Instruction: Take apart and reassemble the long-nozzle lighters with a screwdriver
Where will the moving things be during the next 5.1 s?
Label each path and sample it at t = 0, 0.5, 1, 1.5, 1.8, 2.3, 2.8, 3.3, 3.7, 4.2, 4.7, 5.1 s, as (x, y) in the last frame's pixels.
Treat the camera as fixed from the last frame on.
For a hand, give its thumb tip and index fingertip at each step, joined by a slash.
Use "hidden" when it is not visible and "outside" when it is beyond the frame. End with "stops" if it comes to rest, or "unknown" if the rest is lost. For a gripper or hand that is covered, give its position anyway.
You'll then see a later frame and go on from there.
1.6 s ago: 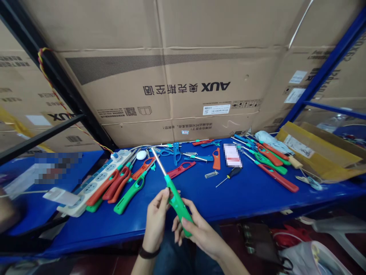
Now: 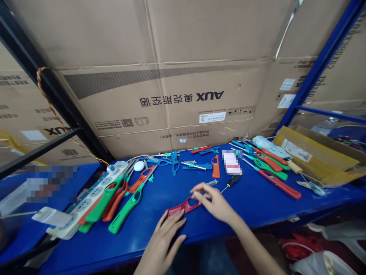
dark red lighter shell half: (184, 207) (183, 210) (183, 209) (181, 210) (183, 211) (180, 210) (181, 209) (183, 193) (180, 194) stops
orange-red lighter shell half: (201, 150) (198, 151) (191, 148) (174, 193) (177, 192) (180, 192) (181, 183) stops
left hand: (182, 236)/(188, 219) (182, 236)/(188, 224) (182, 235)/(188, 224) (182, 236)/(189, 222) (170, 227)/(175, 218) (168, 205)/(171, 193) (172, 196)/(175, 186) (176, 191)/(178, 180) (174, 192)/(178, 181) (159, 183)/(153, 174) (160, 176)/(155, 169) (162, 157)/(160, 153)
right hand: (194, 191)/(191, 192) (195, 151)/(197, 147) (197, 149)/(192, 146) (186, 189)/(179, 183) (198, 201)/(191, 197) (191, 222)/(185, 206) (192, 220)/(186, 204) (187, 208)/(185, 191) (183, 188)/(179, 176) (184, 187)/(182, 177) (181, 188)/(177, 173) (183, 188)/(178, 176)

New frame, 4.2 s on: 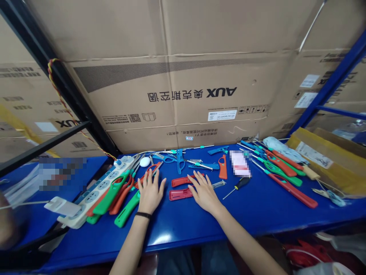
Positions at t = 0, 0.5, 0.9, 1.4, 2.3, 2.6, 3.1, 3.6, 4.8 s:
dark red lighter shell half: (184, 193) (184, 193) (184, 193) (184, 193) (187, 194) (188, 194) (188, 197) (188, 197) (191, 210)
metal nozzle with green collar and white wires: (173, 151) (173, 151) (172, 151) (170, 141) (209, 199) (218, 204) (227, 209) (196, 208) (231, 213)
left hand: (164, 180)/(159, 171) (166, 173)/(161, 166) (168, 154)/(166, 150) (164, 141)/(163, 140) (178, 197)/(178, 180) (176, 199)/(179, 187) (183, 207)/(188, 200) (195, 215)/(197, 207) (182, 224)/(188, 211)
right hand: (190, 186)/(187, 176) (187, 187)/(184, 172) (189, 187)/(184, 175) (189, 187)/(184, 178) (202, 197)/(196, 194) (211, 200)/(205, 198) (216, 203)/(213, 205) (200, 200)/(198, 199) (217, 207)/(210, 207)

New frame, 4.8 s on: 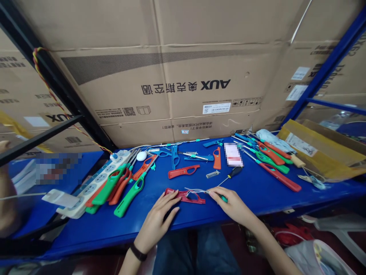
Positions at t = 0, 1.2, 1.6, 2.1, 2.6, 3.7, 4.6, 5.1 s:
metal nozzle with green collar and white wires: (222, 198) (219, 199) (218, 198) (219, 192) (217, 192) (219, 199) (217, 196) (217, 196)
left hand: (177, 210)/(183, 198) (177, 211)/(181, 200) (177, 211)/(180, 196) (179, 215)/(180, 197) (179, 207)/(178, 192) (176, 199)/(179, 191) (176, 201)/(182, 190) (176, 201)/(183, 190)
right hand: (210, 193)/(204, 194) (210, 201)/(205, 200) (210, 202)/(205, 199) (209, 194)/(205, 193) (208, 192)/(204, 191) (207, 199)/(203, 196) stops

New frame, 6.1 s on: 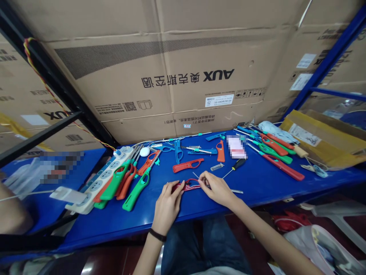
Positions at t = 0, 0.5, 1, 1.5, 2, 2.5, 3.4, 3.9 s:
metal nozzle with green collar and white wires: (221, 189) (221, 189) (218, 183) (218, 182) (221, 179) (218, 175) stops
small piezo igniter: hidden hidden hidden hidden hidden hidden (191, 146) (200, 141)
left hand: (181, 192)/(186, 182) (183, 193)/(190, 185) (187, 193)/(192, 190) (187, 193)/(192, 190) (188, 190)/(192, 189) (187, 191)/(193, 189) (193, 145)/(191, 144) (201, 142)/(199, 141)
right hand: (200, 182)/(200, 182) (195, 188)/(195, 189) (199, 188)/(194, 189) (205, 188)/(199, 188) (194, 189)/(193, 186) (194, 182)/(194, 183) (198, 186)/(192, 186) (195, 186)/(193, 186)

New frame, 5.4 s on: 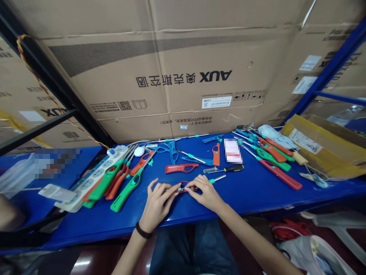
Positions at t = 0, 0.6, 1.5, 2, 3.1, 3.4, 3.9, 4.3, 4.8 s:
left hand: (176, 194)/(182, 184) (175, 193)/(182, 184) (178, 194)/(184, 186) (180, 195)/(185, 187) (168, 193)/(175, 189) (166, 195)/(173, 192) (165, 196)/(167, 188) (166, 196)/(169, 191) (166, 196)/(169, 191)
right hand: (187, 188)/(187, 190) (187, 188)/(187, 190) (186, 190)/(187, 192) (188, 190)/(188, 192) (190, 185)/(188, 188) (190, 185)/(188, 189) (181, 191)/(181, 191) stops

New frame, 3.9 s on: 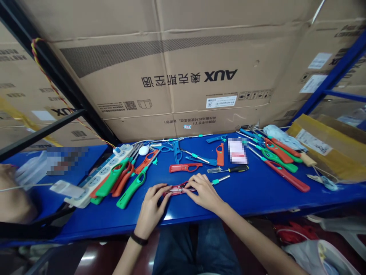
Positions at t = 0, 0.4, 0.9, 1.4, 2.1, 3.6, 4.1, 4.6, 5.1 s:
small green plastic switch: (155, 162) (155, 162) (155, 162) (155, 162) (155, 162) (155, 162) (155, 162) (155, 160) (166, 164)
left hand: (170, 194)/(172, 187) (170, 194)/(173, 190) (171, 194)/(173, 190) (170, 195)/(173, 190) (172, 198)/(174, 190) (171, 200)/(176, 188) (170, 197)/(174, 182) (157, 163)/(155, 164) (165, 167)/(164, 165)
right hand: (185, 190)/(185, 190) (184, 191)/(185, 193) (185, 191)/(184, 191) (182, 192)/(180, 191) (181, 192)/(182, 194) (189, 194)/(180, 192) (195, 189)/(187, 185) stops

